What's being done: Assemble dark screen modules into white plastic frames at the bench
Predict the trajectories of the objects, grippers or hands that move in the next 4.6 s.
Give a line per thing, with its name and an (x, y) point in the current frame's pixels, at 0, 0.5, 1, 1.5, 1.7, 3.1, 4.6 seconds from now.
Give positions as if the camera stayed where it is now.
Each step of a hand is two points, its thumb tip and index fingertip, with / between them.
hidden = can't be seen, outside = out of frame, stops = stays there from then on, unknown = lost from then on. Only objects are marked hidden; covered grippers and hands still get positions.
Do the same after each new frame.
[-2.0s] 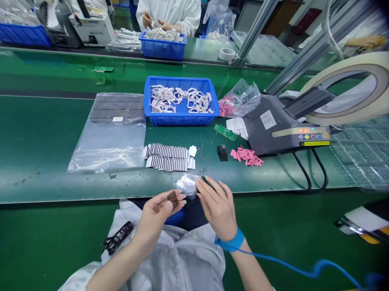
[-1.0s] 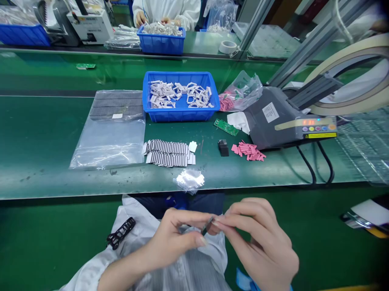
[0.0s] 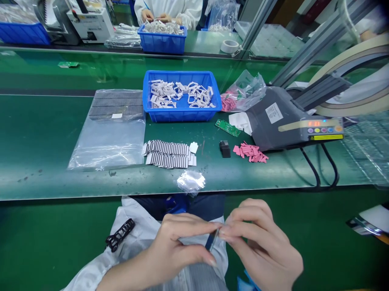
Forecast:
dark screen module: (214, 238) (175, 193) (185, 191) (187, 215) (203, 186) (220, 188) (158, 192)
left hand: (217, 262)/(223, 222) (182, 200)/(180, 185) (190, 199)/(188, 184) (191, 200)/(204, 218) (200, 179)/(208, 171) (199, 192)/(216, 159) (149, 191)/(162, 181)
right hand: (221, 223)/(222, 230) (212, 187)/(211, 193) (203, 189)/(197, 179) (200, 223)/(188, 197) (218, 194)/(208, 178) (224, 200)/(223, 181) (192, 148)/(195, 142)

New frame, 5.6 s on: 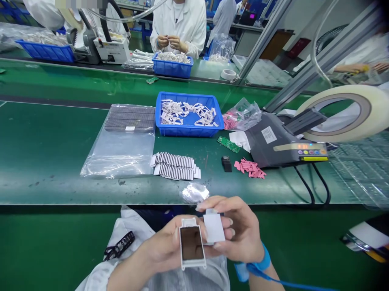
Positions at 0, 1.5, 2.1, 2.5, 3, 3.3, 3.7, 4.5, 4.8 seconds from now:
dark screen module: (191, 242) (197, 247) (173, 225) (187, 228) (241, 234) (279, 248) (314, 275) (316, 274) (307, 260)
white plastic frame: (192, 246) (197, 250) (173, 226) (187, 229) (242, 235) (279, 249) (315, 275) (317, 274) (308, 260)
white backlight panel: (213, 227) (209, 225) (187, 212) (206, 215) (278, 236) (320, 257) (329, 271) (331, 275) (326, 264)
left hand: (181, 233)/(207, 238) (190, 241)/(206, 245) (167, 219)/(183, 221) (182, 219)/(198, 226) (238, 232)/(249, 234) (277, 236)/(284, 243) (308, 259)/(323, 279) (316, 260)/(325, 277) (303, 251)/(313, 264)
right hand: (216, 246)/(214, 209) (200, 235)/(200, 208) (217, 199)/(216, 199) (222, 223)/(217, 222) (285, 241)/(263, 224) (322, 259)/(304, 243) (321, 268)/(306, 255) (326, 272)/(318, 264) (327, 264)/(315, 254)

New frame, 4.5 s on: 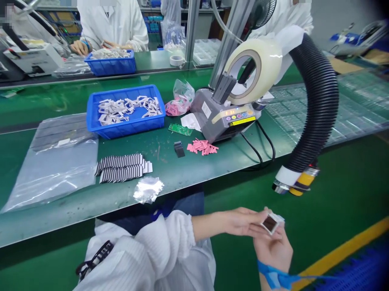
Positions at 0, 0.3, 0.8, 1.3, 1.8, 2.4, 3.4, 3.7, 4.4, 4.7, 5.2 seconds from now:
dark screen module: (270, 223) (261, 214) (211, 238) (140, 232) (140, 231) (144, 231) hidden hidden hidden hidden hidden
white plastic frame: (270, 223) (261, 214) (211, 239) (141, 233) (140, 231) (144, 231) (149, 231) (151, 222) (155, 221) (157, 220) (155, 225)
white backlight panel: (280, 220) (274, 212) (244, 211) (192, 212) (184, 206) (188, 207) (152, 226) (152, 219) (156, 220) (157, 219) (155, 223)
left hand: (267, 211)/(278, 222) (256, 207)/(266, 215) (205, 229)/(221, 234) (129, 234)/(148, 215) (130, 240)/(146, 215) (135, 237)/(150, 212) (145, 242)/(148, 215) (148, 228)/(155, 210) (148, 218)/(162, 204) (150, 215)/(163, 205) (147, 220)/(161, 208)
right hand: (278, 218)/(273, 213) (276, 211)/(269, 206) (250, 211)/(239, 201) (200, 212)/(186, 197) (194, 204)/(171, 215) (198, 205)/(176, 214) (160, 247)/(157, 238) (147, 255)/(151, 227) (200, 153)/(203, 152) (207, 153)/(207, 154) (212, 150)/(211, 151)

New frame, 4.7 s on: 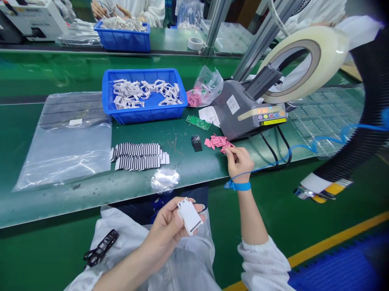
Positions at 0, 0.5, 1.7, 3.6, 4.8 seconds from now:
white plastic frame: (190, 217) (189, 222) (181, 216) (181, 232) (244, 222)
white backlight panel: (190, 216) (189, 221) (181, 215) (182, 231) (241, 217)
pink connector strip: (224, 150) (228, 151) (197, 222) (198, 224) hidden
left hand: (185, 212)/(193, 201) (183, 217)/(191, 205) (174, 210)/(185, 199) (179, 247)/(182, 215) (237, 228)/(257, 224)
right hand: (228, 150)/(225, 152) (233, 148)/(229, 149) (214, 220)/(202, 219) unknown

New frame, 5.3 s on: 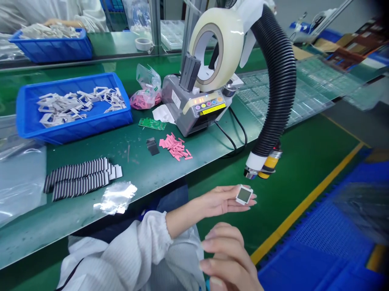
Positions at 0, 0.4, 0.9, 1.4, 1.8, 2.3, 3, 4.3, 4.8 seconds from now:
dark screen module: (244, 195) (221, 202) (189, 212) (149, 193) (129, 199) (131, 199) (133, 197) (134, 214) hidden
white plastic frame: (244, 196) (239, 186) (189, 213) (149, 195) (129, 200) (131, 200) (133, 198) (135, 213) (102, 205)
piece of clear tape: hidden hidden hidden (160, 190) (142, 199) (138, 205) (141, 202) hidden hidden
left hand: (239, 188)/(250, 190) (236, 180)/(242, 182) (186, 203)/(192, 203) (144, 190)/(149, 183) (122, 194)/(130, 188) (120, 193)/(133, 182) (122, 192)/(133, 186) (136, 218)/(140, 185) (105, 205)/(121, 197)
right hand: (213, 268)/(200, 264) (213, 191)/(209, 187) (219, 116)/(217, 122) (174, 191)/(173, 192) (141, 209)/(142, 212) (138, 208)/(139, 211) (141, 205)/(141, 208) (134, 206)/(133, 193) (117, 214)/(107, 216)

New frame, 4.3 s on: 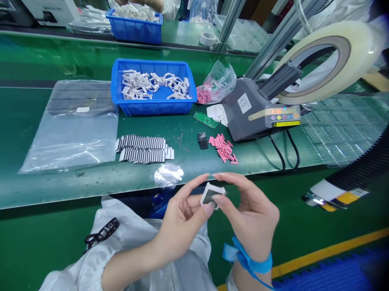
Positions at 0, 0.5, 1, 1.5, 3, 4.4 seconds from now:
white plastic frame: (212, 196) (175, 179) (162, 198) (160, 190) hidden hidden
white backlight panel: hidden hidden (162, 198) (160, 189) hidden hidden
pink connector strip: hidden hidden (165, 208) (165, 197) hidden hidden
green circuit board: (205, 120) (205, 120) (201, 119) (198, 120) (165, 178) (145, 60)
left hand: (214, 202)/(209, 174) (181, 180)/(189, 178) (164, 192)/(171, 188) (165, 190)/(168, 178) (165, 181)/(172, 168) (156, 51)/(153, 46)
right hand: (213, 191)/(218, 179) (186, 192)/(181, 190) (204, 125)/(207, 121) (200, 128)/(205, 133) (169, 187)/(177, 186) unknown

